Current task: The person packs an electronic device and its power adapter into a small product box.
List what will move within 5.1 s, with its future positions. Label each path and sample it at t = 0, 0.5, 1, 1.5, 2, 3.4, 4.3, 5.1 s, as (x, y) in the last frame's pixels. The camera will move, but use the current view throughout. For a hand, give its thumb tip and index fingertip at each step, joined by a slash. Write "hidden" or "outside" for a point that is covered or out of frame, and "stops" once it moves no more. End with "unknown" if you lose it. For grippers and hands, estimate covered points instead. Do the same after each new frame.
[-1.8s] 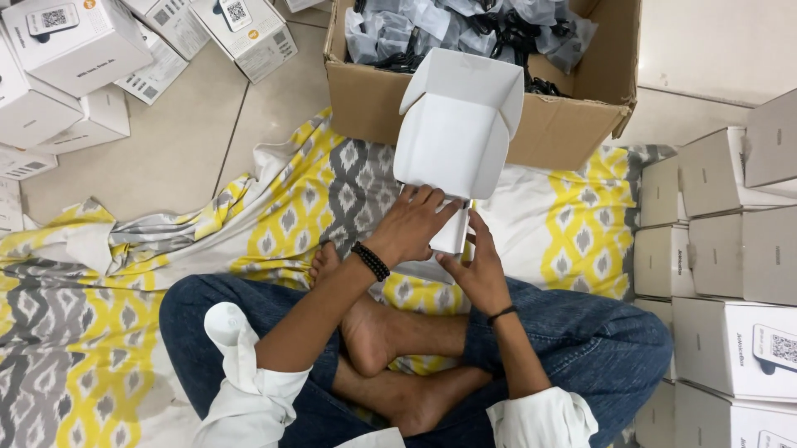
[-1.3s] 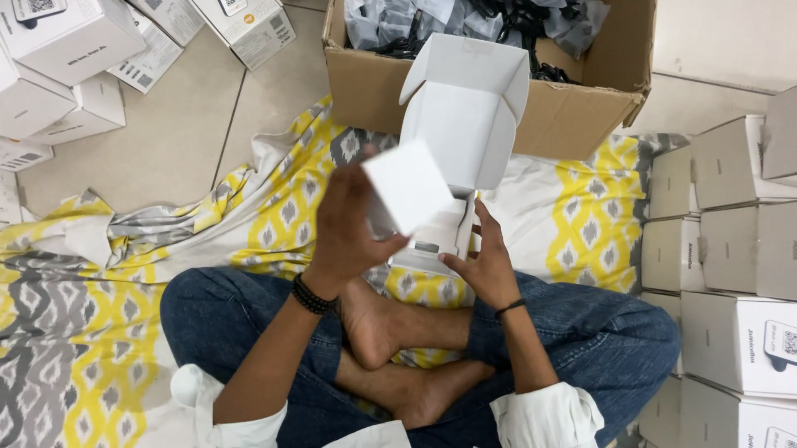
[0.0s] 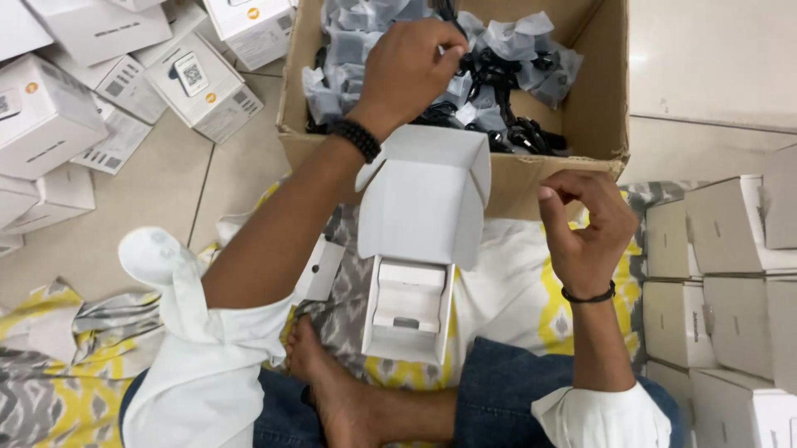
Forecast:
coiled black cable: hidden (482, 88) (595, 116) (595, 158) (596, 160) (358, 341) stops
power adapter in translucent wrap: hidden hidden hidden hidden (522, 49) (345, 357) (357, 346) (360, 371)
left hand: (456, 40)/(457, 42) (464, 76)/(473, 64) (560, 104)/(555, 94) (499, 69)/(500, 56) (512, 62)/(501, 37) (306, 343)/(305, 319) (348, 378)/(348, 332) (356, 386)/(362, 350)
right hand: (543, 186)/(550, 189) (553, 182)/(554, 179) (578, 175)/(583, 149) (605, 164)/(599, 156) (586, 163)/(594, 155) (367, 377)/(363, 350) (364, 382)/(363, 345) (362, 393)/(367, 342)

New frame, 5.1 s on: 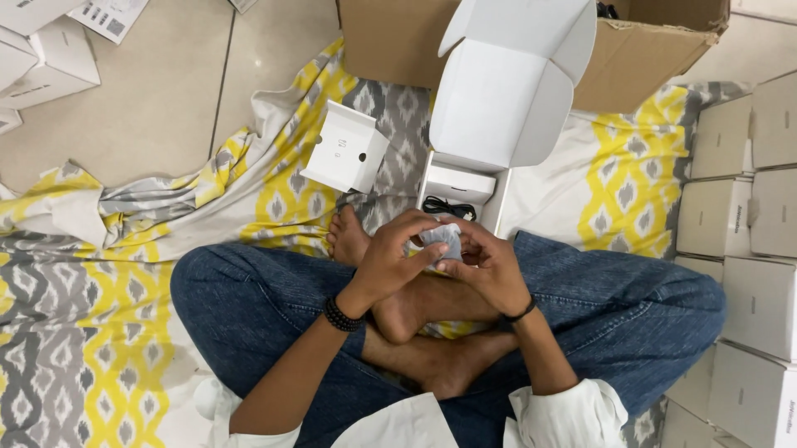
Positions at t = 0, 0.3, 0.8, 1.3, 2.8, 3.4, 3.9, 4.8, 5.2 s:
white product box with hinged lid: (483, 143) (483, 143) (483, 143) (483, 143) (474, 152) (473, 149) (474, 145) (472, 153) (462, 150)
power adapter in translucent wrap: (441, 243) (448, 240) (460, 245) (463, 239) hidden hidden hidden (462, 191) (462, 191)
left hand: (446, 249)/(443, 223) (452, 245)/(442, 243) (466, 247)/(446, 250) (465, 234)/(452, 255) (445, 193)/(447, 169) (448, 190)/(449, 169) (453, 192)/(448, 166) (448, 217)/(434, 180) (357, 214)/(330, 191)
right hand: (440, 265)/(444, 219) (452, 257)/(454, 232) (453, 266)/(471, 220) (451, 255)/(482, 219) (454, 206)/(486, 217) (450, 184)/(482, 184) (457, 184)/(482, 180) (495, 218)/(502, 178) (379, 162)/(369, 123)

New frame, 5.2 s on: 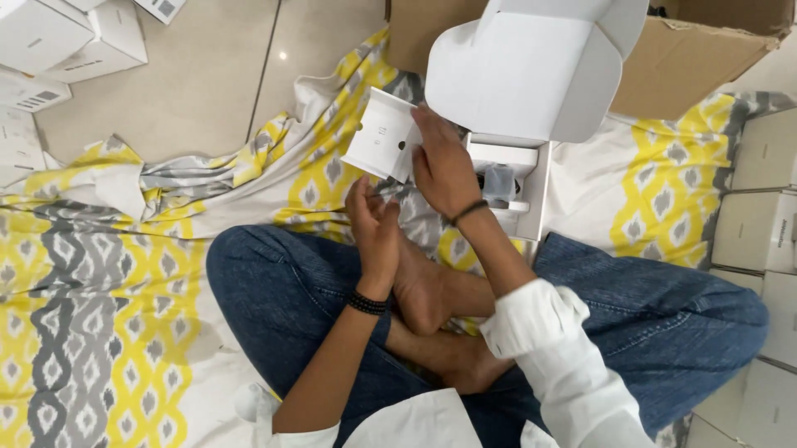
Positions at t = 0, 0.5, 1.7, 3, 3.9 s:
white product box with hinged lid: (513, 134) (513, 134) (519, 149) (511, 142) (527, 185)
white folded cardboard insert: (384, 137) (431, 171) (505, 196) (502, 181) hidden
left hand: (393, 201)/(368, 177) (409, 213)/(384, 176) (467, 224)/(458, 185) (498, 199)/(513, 179) (469, 197)/(461, 182)
right hand: (421, 151)/(416, 110) (466, 204)/(483, 170) (528, 232)/(546, 201) (522, 232)/(547, 193) (548, 201)/(566, 195)

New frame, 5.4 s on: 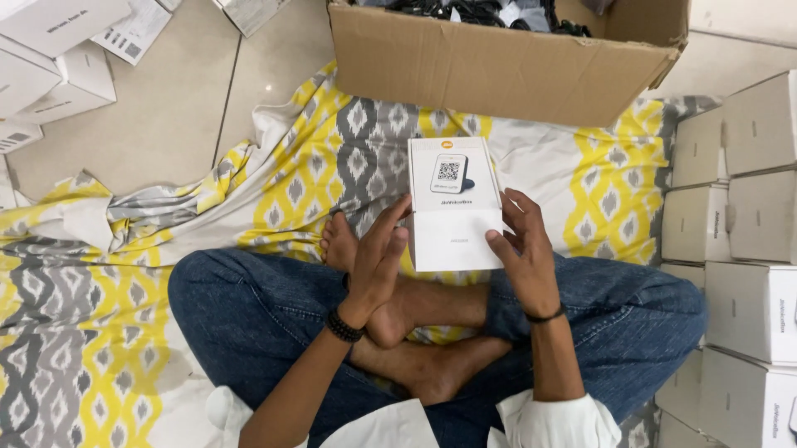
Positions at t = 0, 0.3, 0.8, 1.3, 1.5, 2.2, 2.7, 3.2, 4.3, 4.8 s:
white product box with hinged lid: (455, 203) (457, 187) (457, 176) (454, 175) (453, 172) outside outside hidden hidden hidden
white product box with hinged lid: (249, 12) (249, 12) (249, 12) (249, 12) (249, 12) (249, 12) (249, 12) (249, 12) outside (245, 61)
left hand: (407, 230)/(405, 197) (417, 209)/(413, 174) (416, 182)/(414, 158) (423, 194)/(402, 154) (422, 189)/(407, 152) outside outside (573, 224)/(591, 185) (208, 70)/(206, 59) (189, 96)/(254, 76)
right hand: (486, 237)/(503, 194) (511, 211)/(509, 176) (512, 181)/(508, 153) (489, 188)/(498, 164) (489, 182)/(508, 144) outside outside (662, 228)/(713, 196) (216, 4)/outside (283, 56)/(310, 72)

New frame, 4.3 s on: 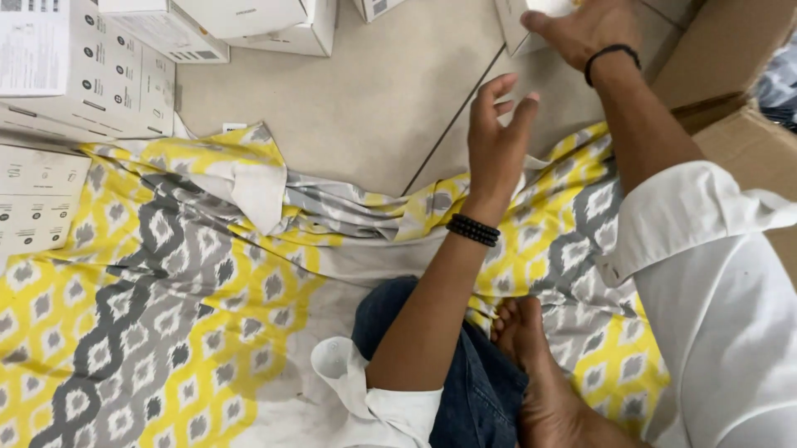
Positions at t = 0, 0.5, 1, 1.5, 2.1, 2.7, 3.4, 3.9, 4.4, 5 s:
white product box with hinged lid: (538, 20) (580, 109) (731, 251) (719, 273) (693, 300) (697, 316) (708, 278) (673, 259) (669, 257) (685, 262)
white folded cardboard insert: hidden hidden hidden hidden hidden hidden (630, 294) (619, 297) (614, 288) outside
left hand: (534, 98)/(515, 78) (533, 125)/(546, 114) (657, 299)/(662, 202) (650, 311)/(712, 266) (617, 344)/(606, 323) (610, 355)/(624, 325) (621, 386)/(616, 341) (616, 374)/(600, 358) (602, 368)/(591, 336) (644, 380)/(623, 351)
right hand: (528, 23)/(581, 12) (671, 139)/(621, 144) (785, 301)/outside (739, 327)/outside (735, 350)/(731, 323) (790, 371)/(782, 337) outside (627, 320)/(630, 265) (625, 320)/(643, 265) outside

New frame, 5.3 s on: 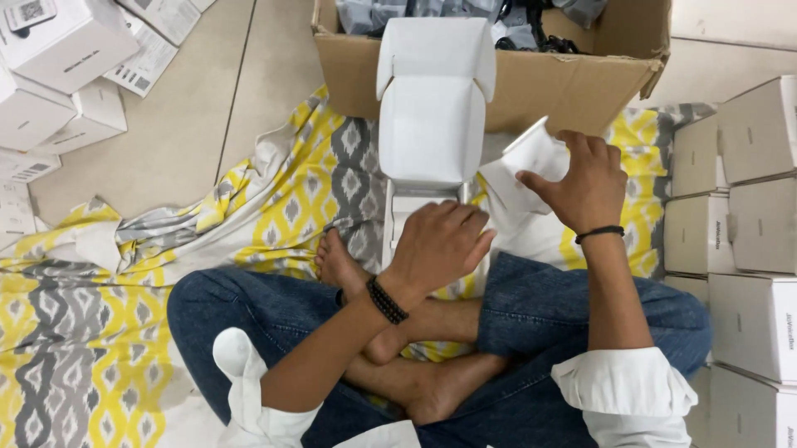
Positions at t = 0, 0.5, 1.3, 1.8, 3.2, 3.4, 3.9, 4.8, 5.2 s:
white folded cardboard insert: (528, 172) (518, 185) stops
coiled black cable: hidden hidden outside outside (378, 195) (363, 223) (349, 217) (317, 201) (317, 201)
power adapter in translucent wrap: hidden hidden hidden hidden (362, 192) (349, 210) (384, 225) (387, 248) (394, 258)
left hand: (491, 234)/(479, 223) (539, 2)/outside (580, 43)/(578, 24) (573, 33)/(568, 29) (376, 216)/(373, 202) (361, 233)/(359, 222) (384, 253)/(377, 229) (377, 261)/(367, 228) (389, 266)/(394, 243)
right hand: (523, 177)/(564, 137) (584, 94)/(599, 80) (603, 88)/(610, 75) (643, 76)/(635, 75) (406, 248)/(409, 232) (409, 252)/(408, 246) (410, 239)/(405, 231) (399, 264)/(398, 245) (398, 275)/(413, 230)

